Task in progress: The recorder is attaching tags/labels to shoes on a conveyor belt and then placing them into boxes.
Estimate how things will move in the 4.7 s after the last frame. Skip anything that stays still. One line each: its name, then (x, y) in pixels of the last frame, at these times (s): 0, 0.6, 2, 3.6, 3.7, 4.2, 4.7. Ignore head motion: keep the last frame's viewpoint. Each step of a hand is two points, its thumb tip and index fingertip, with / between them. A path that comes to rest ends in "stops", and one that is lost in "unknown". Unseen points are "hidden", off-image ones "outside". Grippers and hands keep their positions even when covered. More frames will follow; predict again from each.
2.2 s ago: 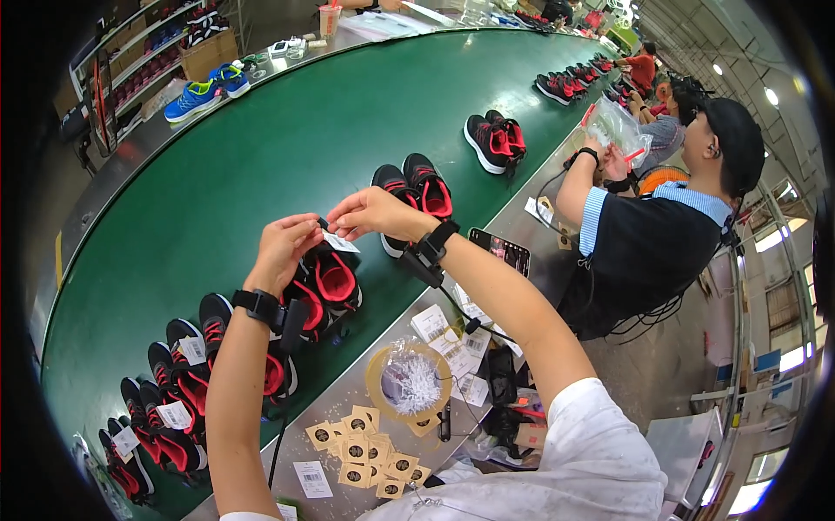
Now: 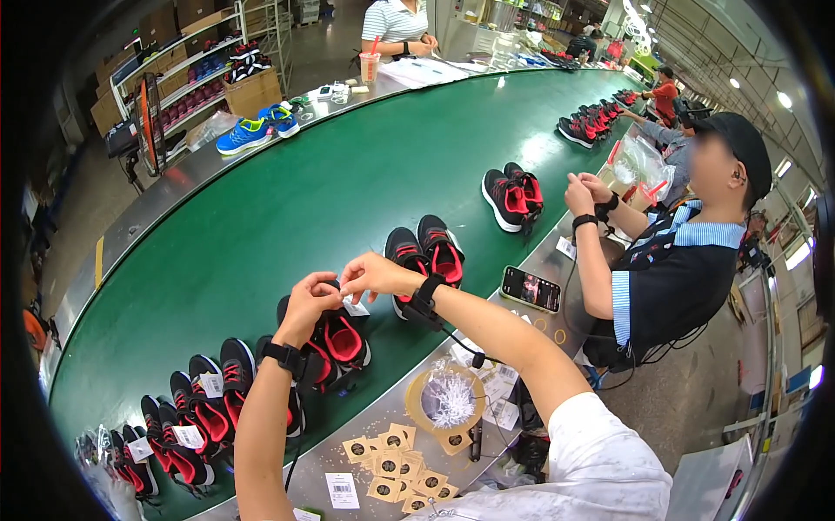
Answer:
white barcode hang tag: (355, 305) (347, 316) (324, 336) (284, 372) stops
left hand: (340, 297)/(336, 277) (330, 307)/(328, 288) (308, 325)/(303, 307) (311, 427)/(305, 406) (317, 427)/(309, 399) (319, 422)/(323, 396) (418, 503)/(418, 459)
right hand: (343, 291)/(345, 290) (336, 304)/(338, 301) (314, 321)/(314, 318) (524, 399)/(516, 385) (529, 402)/(518, 389) (501, 439)/(492, 427) (447, 479)/(434, 464)

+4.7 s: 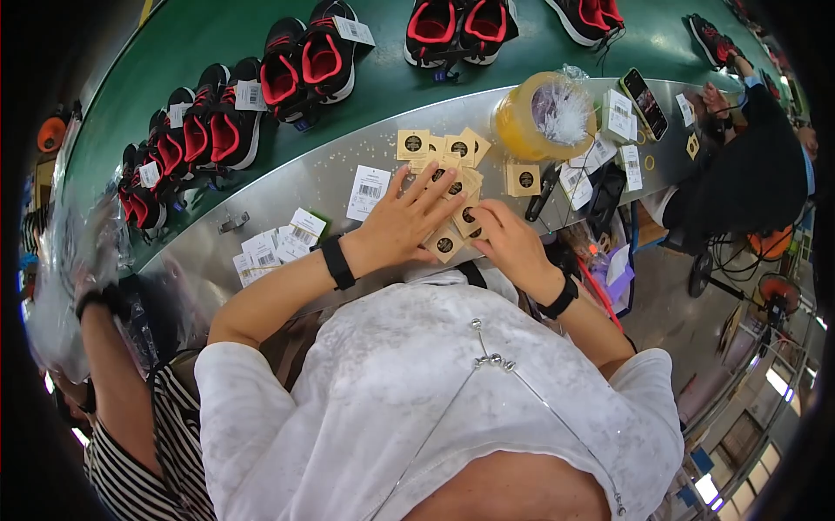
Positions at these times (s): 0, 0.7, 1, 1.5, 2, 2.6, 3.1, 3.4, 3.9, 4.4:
pile of tan square stickers: (444, 189) (451, 167) (468, 168) (469, 178) (488, 164) stops
left hand: (431, 262)/(464, 196) (447, 220)/(457, 134) (460, 213)/(481, 144) (459, 201)/(474, 139) (391, 200)/(380, 150) (401, 210)/(378, 147) (392, 183)/(381, 131) (378, 167)/(377, 123) (387, 128)/(381, 121) (392, 124)/(379, 119)
right hand: (480, 242)/(477, 213) (471, 211)/(465, 138) (477, 199)/(473, 151) (482, 196)/(473, 156) (501, 242)/(513, 236) (502, 250)/(513, 237) (501, 236)/(514, 226) (499, 331)/(497, 331) (481, 337)/(484, 333) (479, 321)/(489, 315)

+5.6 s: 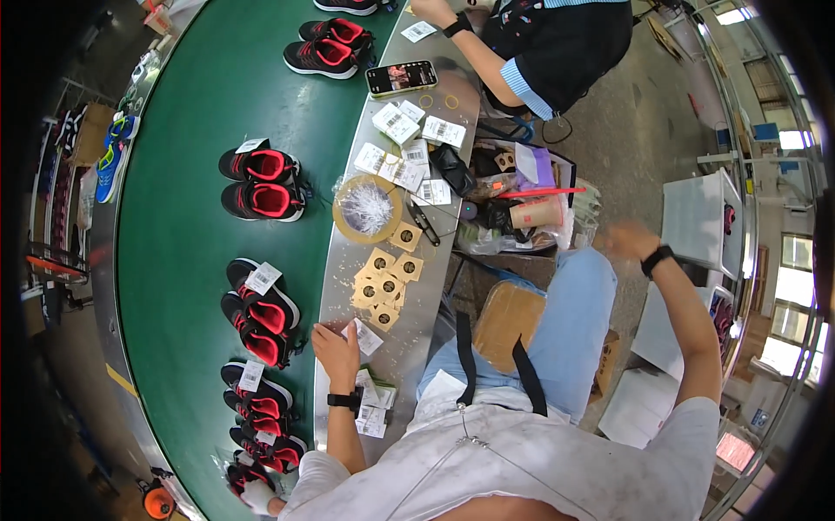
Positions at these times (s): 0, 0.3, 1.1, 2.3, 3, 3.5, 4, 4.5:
small black pouch: (453, 169) (446, 159) (680, 251) (671, 283) (663, 293) (660, 281) (675, 274) (717, 313)
white tissue: (526, 163) (526, 163) (526, 163) (460, 147) (527, 142) (518, 148) (600, 218) (661, 274)
left hand: (350, 324)/(314, 324) (350, 320)/(317, 318) (456, 244)/(445, 272) (450, 162)/(438, 161) (503, 130)/(498, 126) (499, 131)/(493, 132) (584, 188)/(580, 192) (657, 277)/(647, 268)
right hand: (598, 240)/(598, 238) (435, 179)/(464, 155) (673, 255)/(681, 254) (667, 292)/(671, 282) (661, 304)/(665, 293) (659, 292)/(663, 282) (671, 286)/(673, 281) (710, 316)/(715, 317)

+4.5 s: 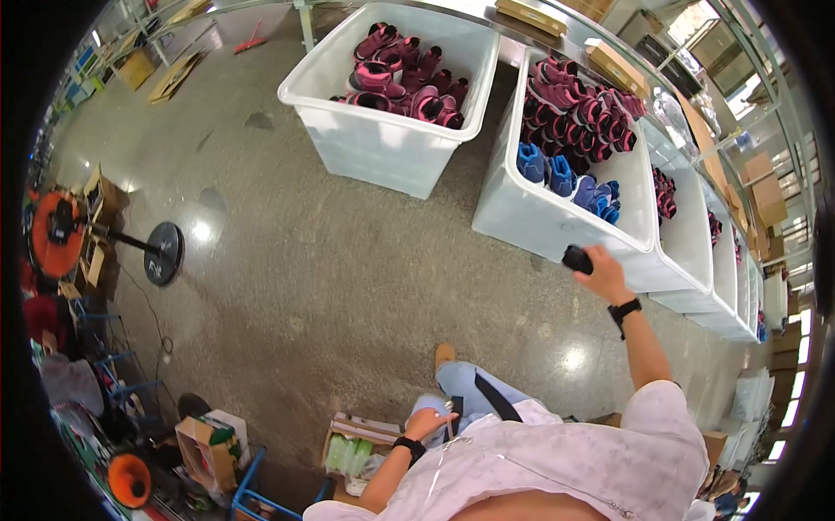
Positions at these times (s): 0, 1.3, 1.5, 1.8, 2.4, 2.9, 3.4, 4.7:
small black pouch: (578, 259) (642, 211) (659, 184) (637, 90) (588, 54) (578, 50) (563, 38) (600, 172)
white tissue: (447, 417) hidden hidden hidden (516, 25) outside outside (455, 109)
left hand: (451, 416)/(433, 424) (495, 49)/(491, 52) (507, 25)/(503, 26) (506, 16)/(503, 18) (517, 15)/(517, 18) outside outside (479, 89)/(475, 96)
right hand: (575, 275)/(582, 251) (637, 224)/(648, 218) (658, 200)/(668, 191) (644, 105)/(643, 92) (595, 70)/(593, 57) (583, 64)/(580, 53) (567, 51)/(565, 41) (594, 190)/(603, 179)

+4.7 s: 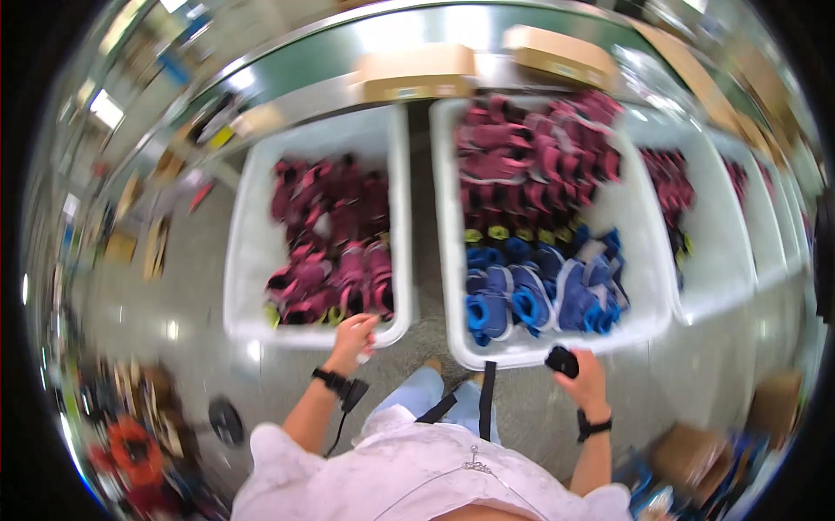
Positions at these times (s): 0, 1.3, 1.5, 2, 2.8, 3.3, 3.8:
small black pouch: (562, 361) (178, 333) (152, 304) (162, 221) (171, 154) (171, 154) hidden
white tissue: (364, 353) hidden hidden hidden (162, 205) (166, 188) (168, 186)
left hand: (376, 317)/(379, 321) (239, 452)/(245, 452) (285, 453)/(291, 455) (164, 354)/(165, 356) (164, 202)/(166, 204) (169, 179)/(172, 180) (170, 176)/(174, 177)
right hand: (558, 376)/(572, 352) (185, 334)/(177, 330) (156, 305)/(149, 302) (166, 226)/(166, 214) (198, 124)/(202, 117) (196, 127)/(200, 123) (191, 139)/(190, 137)

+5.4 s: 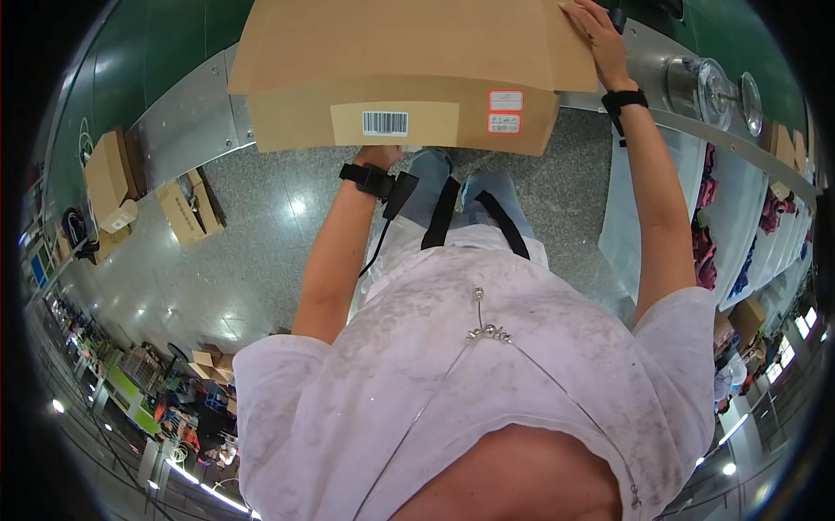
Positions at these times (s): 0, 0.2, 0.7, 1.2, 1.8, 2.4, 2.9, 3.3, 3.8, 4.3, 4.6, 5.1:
white tissue: hidden hidden hidden hidden (509, 217) (651, 319) (690, 354) (732, 415) (759, 385) (788, 282) hidden hidden
cardboard shoebox: (779, 143) (779, 143) (779, 143) (779, 143) (779, 143) (779, 143) (779, 143) (779, 143) (779, 143) (793, 194) stops
cardboard shoebox: (404, 81) (404, 80) (406, 80) (466, 101) (549, 143) (549, 143) (549, 143) hidden hidden hidden hidden hidden
right hand: (575, 18)/(568, 7) (575, 19)/(568, 8) (576, 15)/(568, 6) (610, 113)/(613, 94) (510, 361)/(512, 359) (561, 385)/(559, 384) (591, 389)/(588, 388) (669, 365)/(670, 363) (678, 359)/(677, 359) (790, 292)/(791, 290) (802, 262)/(804, 259) (795, 199)/(797, 196)

